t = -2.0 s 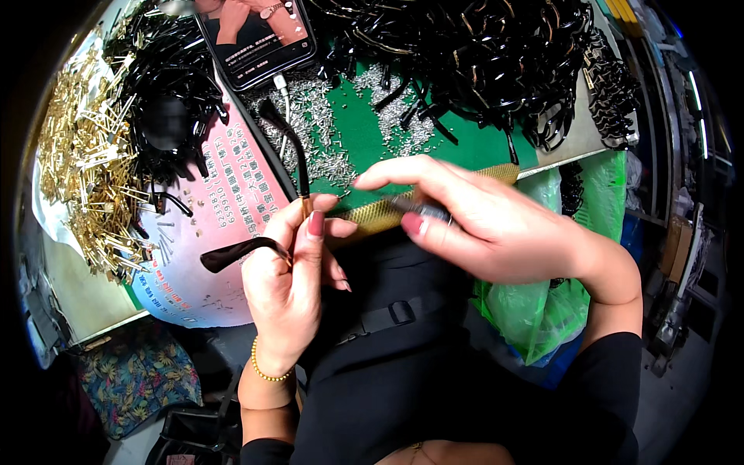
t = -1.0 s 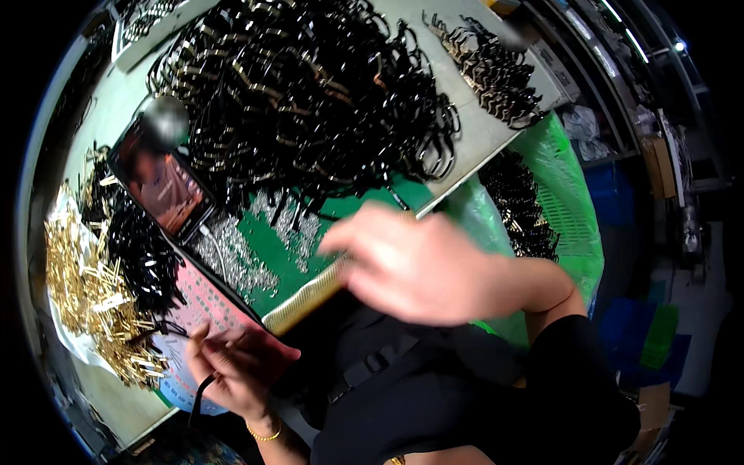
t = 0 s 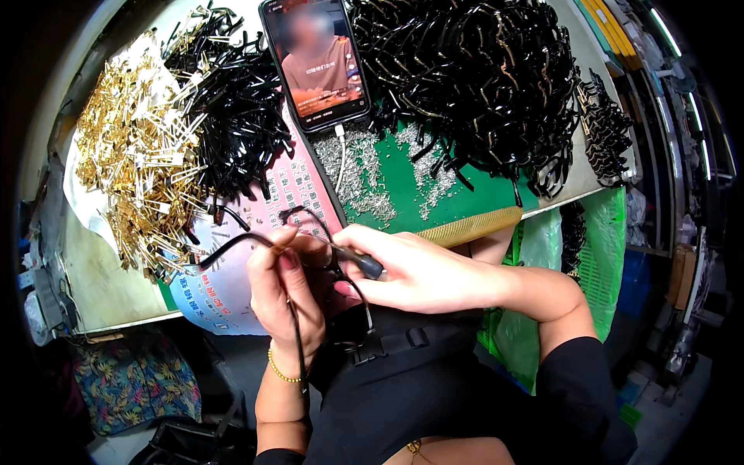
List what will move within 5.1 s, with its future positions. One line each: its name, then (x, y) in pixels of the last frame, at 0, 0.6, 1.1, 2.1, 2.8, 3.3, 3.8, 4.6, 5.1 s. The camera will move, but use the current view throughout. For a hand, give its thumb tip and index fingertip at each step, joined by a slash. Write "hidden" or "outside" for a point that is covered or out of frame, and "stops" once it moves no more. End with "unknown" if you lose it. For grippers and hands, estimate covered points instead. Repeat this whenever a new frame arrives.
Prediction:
black electric screwdriver: (370, 267) hidden hidden hidden hidden (403, 243) (399, 237) (384, 224) (382, 227)
black glasses frame front: (331, 262) (312, 254) (321, 259) (339, 295) (339, 297) (340, 309) (347, 307) (340, 314) (341, 311)
black and gold temple arm: (246, 237) (211, 236) (205, 173) (236, 204) (240, 208) (252, 209) (274, 208) (271, 195) (276, 211)
black and gold temple arm: (298, 343) (269, 342) (208, 205) (238, 233) (242, 236) (259, 230) (274, 218) (277, 214) (280, 223)
left hand: (285, 255)/(286, 229) (270, 253)/(280, 234) (252, 196)/(255, 179) (286, 225)/(287, 207) (289, 228)/(289, 210) (298, 235)/(298, 224) (306, 238)/(306, 223) (307, 234)/(307, 218) (300, 235)/(305, 226)
right hand: (350, 289)/(344, 256) (446, 243)/(405, 216) (442, 233)/(395, 208) (442, 233)/(401, 208) (433, 233)/(393, 206) (408, 261)/(352, 251) (405, 255)/(349, 246) (380, 242)/(337, 220) (374, 239)/(356, 219)

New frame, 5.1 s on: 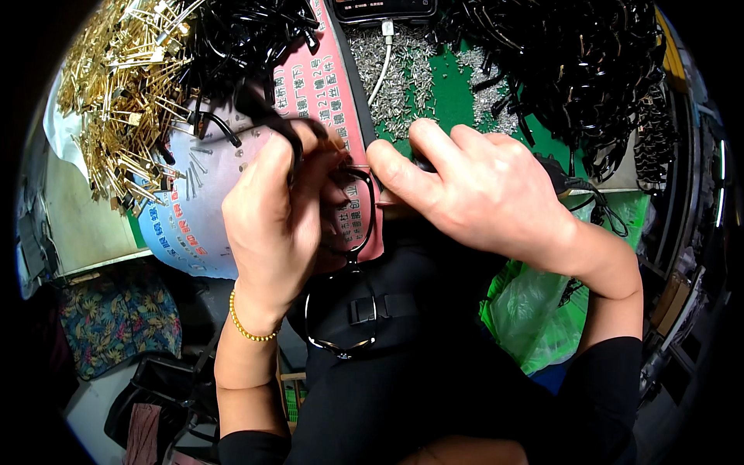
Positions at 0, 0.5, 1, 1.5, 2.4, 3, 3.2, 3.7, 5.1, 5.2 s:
black electric screwdriver: (424, 164) hidden hidden hidden (548, 200) (543, 194) (548, 192) (552, 197) hidden hidden
black glasses frame front: (350, 260) (342, 202) (304, 155) (304, 155) (309, 112) (303, 115) (303, 108) stops
black and gold temple arm: (285, 120) (226, 68) (209, 8) (209, 8) outside (172, 11) (160, 21) (167, 5) (199, 15) (192, 5)
black and gold temple arm: (288, 137) (248, 104) (107, 198) (285, 369) (261, 285) (302, 312) (315, 285) (344, 222) (244, 324) (250, 278)
left hand: (313, 157)/(322, 145) (298, 105)/(299, 79) (154, 210)/(156, 164) (285, 283)/(276, 281) (318, 227)/(304, 229) (326, 232)/(311, 237) (300, 219)/(315, 214) (322, 217)/(317, 214) (325, 244)/(304, 244) (326, 221)/(309, 219)
right hand: (410, 177)/(393, 147) (460, 147)/(435, 125) (490, 192)/(462, 157) (489, 187)/(460, 153) (430, 223)/(364, 197) (436, 224)/(363, 204) (434, 223)/(365, 202) (432, 220)/(373, 196) (417, 217)/(352, 186) (418, 224)/(360, 185)

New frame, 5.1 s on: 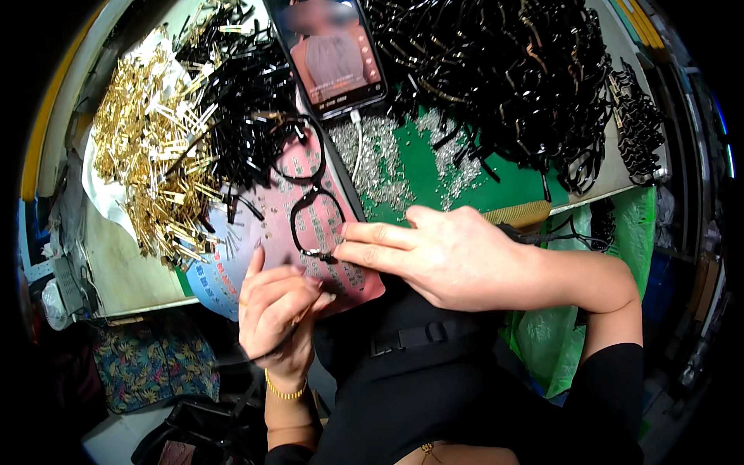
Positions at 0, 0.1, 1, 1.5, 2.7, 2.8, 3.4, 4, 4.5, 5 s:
black electric screwdriver: hidden hidden (513, 231) (511, 228) (513, 213) (513, 212) (535, 238) (527, 163) (526, 235) (509, 244)
black glasses frame front: (313, 186) (311, 185) (312, 186) (318, 183) (317, 181) (316, 181) (309, 185) (131, 295) (126, 282) (126, 282)
black and gold temple arm: (215, 130) (207, 120) (203, 118) (200, 124) (200, 121) (200, 120) (206, 126) (146, 199) (120, 244) (120, 244)
black and gold temple arm: (273, 349) (278, 317) (306, 334) (309, 282) hidden hidden (291, 307) (94, 278) (106, 270) (106, 270)
left hand: (333, 289)/(315, 290) (335, 272)/(319, 271) (328, 274)/(327, 269) (331, 274)/(320, 274) (322, 267)/(315, 260) (322, 267)/(318, 262) (331, 260)/(320, 251) (118, 269)/(122, 279) (189, 262)/(187, 247) (417, 280)/(424, 263)
right hand: (404, 261)/(347, 244) (406, 267)/(355, 242) (417, 268)/(357, 252) (414, 268)/(352, 250) (405, 259)/(360, 247) (402, 259)/(358, 246) (431, 244)/(424, 227) (511, 163)/(519, 157) (502, 192)/(499, 181) (467, 240)/(468, 231)

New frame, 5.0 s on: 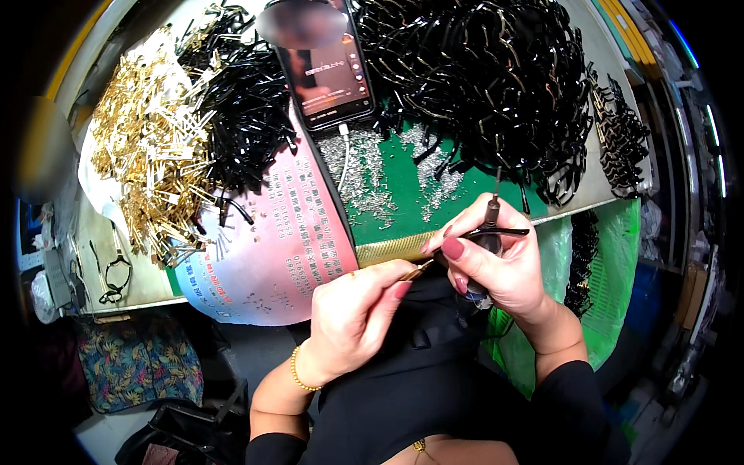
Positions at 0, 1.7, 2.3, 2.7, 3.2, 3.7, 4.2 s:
black electric screwdriver: (486, 250) hidden (490, 302) (381, 230) (337, 222) (301, 215) (523, 226)
black and gold temple arm: (448, 248) (385, 197) (405, 201) (266, 238) (213, 181) (177, 235) (242, 259)
left hand: (399, 285)/(406, 268) (382, 249)/(385, 229) (386, 248)/(388, 221) (274, 256)/(266, 222) (234, 214)/(235, 200) (203, 244)/(199, 219) (208, 228)/(202, 227)
right hand: (445, 246)/(447, 237) (467, 230)/(438, 207) (441, 261)/(419, 229) (376, 244)/(354, 194) (298, 178)/(287, 157) (304, 229)/(308, 206) (487, 249)/(470, 208)

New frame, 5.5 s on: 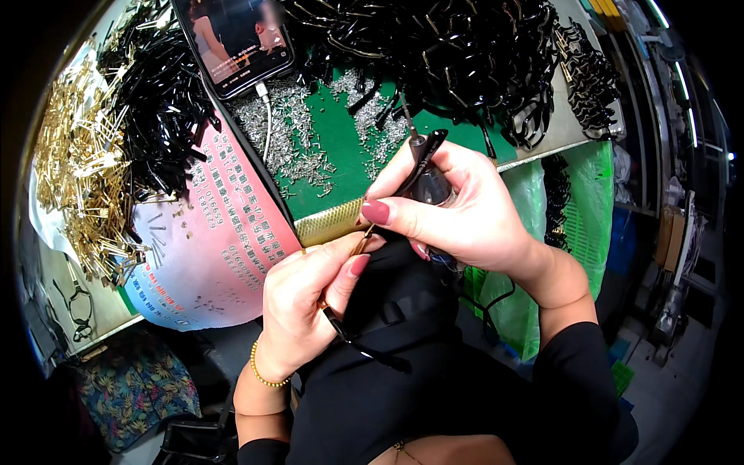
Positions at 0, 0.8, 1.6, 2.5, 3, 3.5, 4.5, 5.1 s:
black electric screwdriver: (431, 189) (441, 218) hidden (448, 282) (557, 118) (335, 241) hidden hidden
black and gold temple arm: (346, 335) (356, 330) (292, 334) (353, 316) (213, 307) (226, 373) (282, 344) (293, 313)
black and gold temple arm: (405, 186) (411, 213) (259, 202) (309, 182) (182, 193) (147, 271) (255, 212) (290, 159)
black glasses frame front: hidden hidden hidden hidden hidden (309, 278) (244, 216) (243, 214)
left hand: (362, 255)/(369, 234) (374, 264)/(379, 249) (294, 232)/(303, 225) (305, 224)/(303, 200) (230, 224)/(224, 193) (210, 260)/(199, 221) (282, 226)/(286, 217) (286, 201)/(297, 183)
right hand: (369, 209)/(371, 201) (399, 234)/(398, 201) (429, 189)/(388, 165) (364, 241)/(344, 205) (547, 119)/(558, 107) (323, 264)/(305, 229) (402, 201)/(360, 181) (409, 193)/(365, 170)

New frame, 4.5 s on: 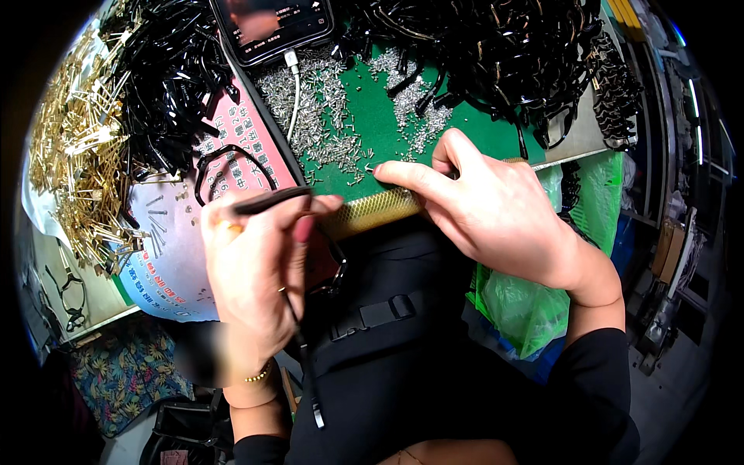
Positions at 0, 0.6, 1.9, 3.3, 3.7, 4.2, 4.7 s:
black electric screwdriver: hidden hidden (376, 205) (416, 169) (439, 178) (468, 190) (497, 203)
black and gold temple arm: (302, 349) (316, 316) (291, 295) (102, 202) (107, 273) (204, 326) (233, 331)
black and gold temple arm: (273, 199) (318, 140) (201, 234) (116, 101) (128, 104) (128, 104) (96, 85)
black glasses frame front: (262, 203) (260, 201) (311, 293) (264, 204) (261, 201) (261, 201) (239, 160)
left hand: (305, 216)/(309, 207) (311, 188)/(325, 168) (262, 213)/(267, 202) (172, 118)/(160, 87) (98, 277)/(133, 198) (223, 278)/(214, 272) (277, 265)/(262, 267)
right hand: (433, 195)/(392, 170) (441, 188)/(398, 159) (393, 223)/(319, 217) (429, 178)/(399, 149) (431, 189)/(391, 161) (435, 187)/(384, 143) (372, 240)/(304, 233)

